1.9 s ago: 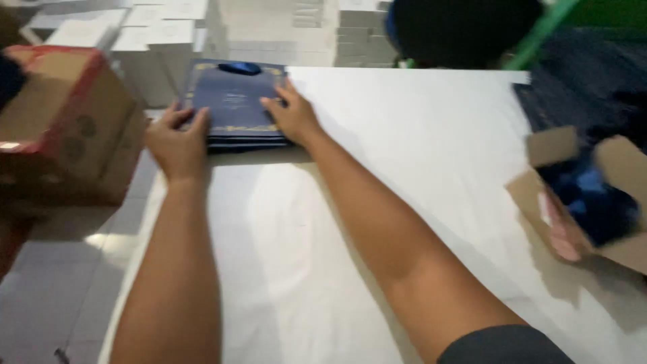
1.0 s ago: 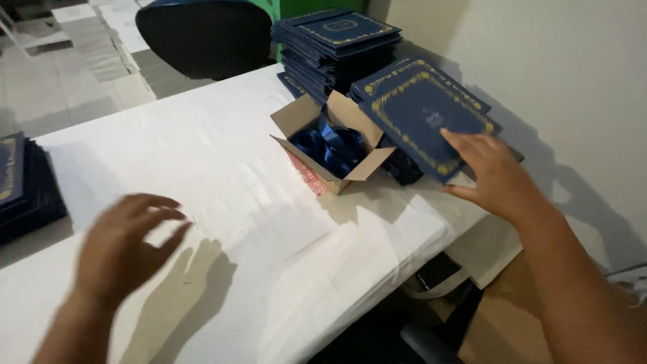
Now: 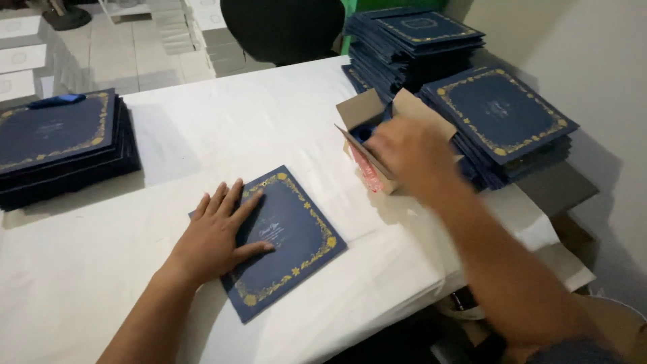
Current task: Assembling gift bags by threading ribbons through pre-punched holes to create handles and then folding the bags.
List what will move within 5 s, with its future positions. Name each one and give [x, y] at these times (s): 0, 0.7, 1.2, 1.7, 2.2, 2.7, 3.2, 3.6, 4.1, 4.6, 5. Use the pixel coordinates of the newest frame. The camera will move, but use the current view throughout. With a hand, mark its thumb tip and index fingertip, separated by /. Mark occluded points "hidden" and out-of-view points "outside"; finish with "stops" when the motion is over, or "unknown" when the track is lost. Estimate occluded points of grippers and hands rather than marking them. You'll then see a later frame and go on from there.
navy gift bag with gold floral border: [268, 243] [263, 255] stops
blue satin ribbon: hidden [402, 128] [432, 73] [324, 102] [268, 215] [362, 215] [359, 214] [345, 206] [342, 203] [345, 206] [349, 206]
left hand: [273, 245]/[262, 195] [265, 267]/[263, 211] [265, 265]/[263, 209] [212, 220]/[219, 174] [203, 188]/[192, 210] [259, 220]/[233, 236] [262, 214]/[251, 225] [246, 208]/[232, 177] [224, 191]/[234, 183] [244, 206]/[245, 202] [246, 205]/[248, 203]
right hand: [370, 149]/[381, 146] [406, 112]/[426, 121] [424, 39]/[415, 47] [271, 203]/[275, 210] [326, 212]/[337, 227] [452, 204]/[468, 201] [238, 215]/[229, 187] [251, 210]/[247, 195] [255, 193]/[259, 208] [257, 196]/[250, 173] [258, 205]/[256, 205]

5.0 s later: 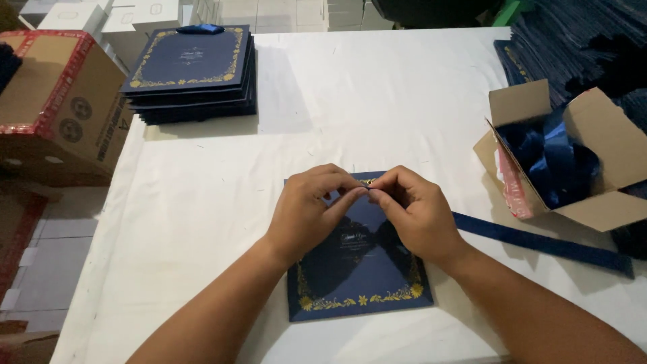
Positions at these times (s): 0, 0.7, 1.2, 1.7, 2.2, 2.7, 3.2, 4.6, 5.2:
navy gift bag with gold floral border: [355, 243] [355, 243] [355, 243] [355, 243] [355, 243] [355, 243] [355, 243] [357, 293] [360, 295]
left hand: [362, 189]/[365, 187] [364, 199]/[364, 185] [357, 199]/[364, 193] [353, 199]/[359, 195] [358, 206]/[364, 199] [359, 202]/[363, 202] [355, 199]/[359, 208] [343, 215]/[343, 223] [344, 218]/[346, 224]
right hand: [372, 192]/[368, 190] [372, 195]/[368, 196] [370, 200]/[366, 198] [369, 199]/[362, 195] [368, 196]/[364, 201] [372, 194]/[367, 198] [365, 203]/[363, 204] [366, 220]/[374, 224] [363, 221]/[370, 224]

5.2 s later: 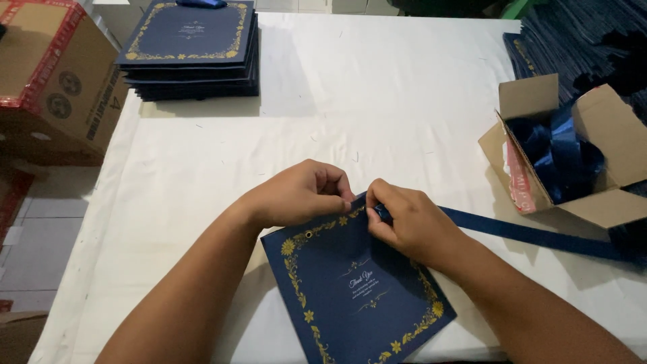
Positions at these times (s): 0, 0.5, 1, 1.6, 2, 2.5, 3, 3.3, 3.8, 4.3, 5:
blue satin ribbon: [491, 226] [491, 225] [489, 226] [397, 215] [472, 227] [291, 152] [347, 155] [368, 175] [389, 196] [371, 188] [374, 177]
left hand: [349, 205]/[351, 211] [353, 217]/[353, 210] [351, 212]/[357, 197] [325, 166]/[327, 145] [360, 177]/[364, 174] [206, 85]/[246, 91] [377, 159]/[388, 153] [372, 156]/[371, 178] [377, 178]/[371, 176] [391, 194]/[383, 194] [376, 178]/[377, 153]
right hand: [367, 209]/[374, 212] [359, 214]/[367, 214] [357, 216]/[366, 214] [384, 217]/[376, 191] [361, 210]/[354, 204] [371, 194]/[351, 178] [359, 197]/[353, 161] [380, 192]/[380, 191] [410, 185]/[412, 141] [377, 200]/[381, 155] [388, 178]/[385, 181]

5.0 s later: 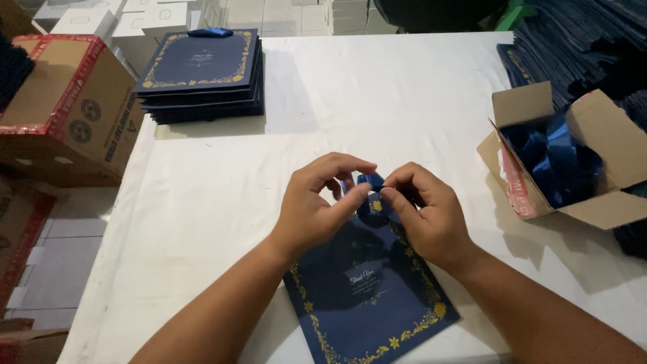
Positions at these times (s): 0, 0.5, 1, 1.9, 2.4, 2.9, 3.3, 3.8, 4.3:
navy gift bag with gold floral border: [364, 281] [364, 281] [364, 281] [364, 281] [364, 281] [364, 281] [362, 282] [380, 277] [396, 291]
blue satin ribbon: [372, 186] [373, 184] [373, 183] [368, 182] [367, 200] [367, 197] [359, 197] [389, 185] [397, 192]
left hand: [373, 187]/[374, 164] [373, 187]/[376, 173] [373, 192]/[376, 183] [368, 205]/[375, 202] [363, 193]/[368, 188] [364, 197]/[369, 203] [312, 213]/[303, 215] [333, 215]/[325, 218] [349, 213]/[358, 226]
right hand: [387, 187]/[384, 190] [385, 188]/[381, 189] [386, 191]/[380, 186] [381, 191]/[373, 197] [380, 197]/[377, 199] [373, 196]/[371, 200] [380, 198]/[378, 201] [365, 217]/[370, 218] [362, 230]/[372, 238]

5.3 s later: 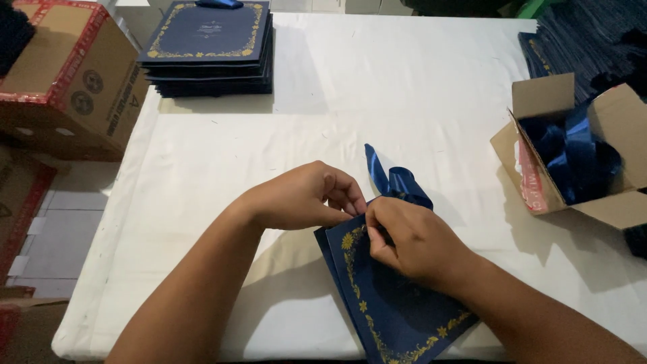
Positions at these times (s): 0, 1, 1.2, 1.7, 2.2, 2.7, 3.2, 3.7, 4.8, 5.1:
navy gift bag with gold floral border: [398, 283] [401, 286] [399, 285] [336, 285] [345, 290] [363, 277] [374, 278] [370, 277] [381, 288] [377, 286]
blue satin ribbon: [402, 185] [424, 166] [374, 228] [387, 215] [378, 200] [376, 189] [379, 198] [373, 203] [369, 226] [368, 220]
left hand: [349, 225]/[365, 219] [349, 226]/[363, 213] [336, 184]/[339, 171] [341, 167]/[319, 178] [337, 190]/[325, 190] [345, 164]/[342, 161] [353, 170]/[349, 164] [353, 158]/[347, 154] [336, 173]/[331, 175] [345, 162]/[328, 178]
right hand: [364, 226]/[375, 233] [350, 247]/[372, 198] [346, 254]/[379, 208] [418, 181]/[446, 205] [395, 194]/[404, 201] [406, 148]/[411, 159] [403, 153]/[413, 160] [420, 139]/[419, 147] [390, 168]/[395, 172] [392, 160]/[399, 177]

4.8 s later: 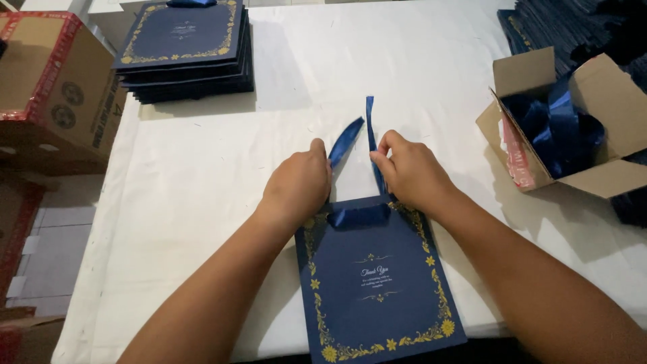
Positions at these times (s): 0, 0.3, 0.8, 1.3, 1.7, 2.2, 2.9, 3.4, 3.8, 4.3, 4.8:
blue satin ribbon: [360, 215] [358, 210] [355, 210] [356, 207] stops
left hand: [322, 165]/[318, 168] [330, 154]/[315, 171] [326, 169]/[311, 181] [326, 166]/[321, 170] [329, 163]/[323, 167] [329, 156]/[321, 161] [329, 127]/[322, 125] [329, 117]/[330, 101] [343, 121]/[349, 117] [352, 116]/[357, 112] [348, 114]/[344, 115]
right hand: [376, 156]/[382, 160] [377, 148]/[386, 165] [372, 167]/[386, 173] [373, 158]/[386, 167] [372, 159]/[385, 166] [366, 151]/[383, 158] [354, 138]/[362, 140] [356, 131]/[349, 117] [348, 122]/[348, 122] [351, 125]/[359, 124] [349, 120]/[340, 122]

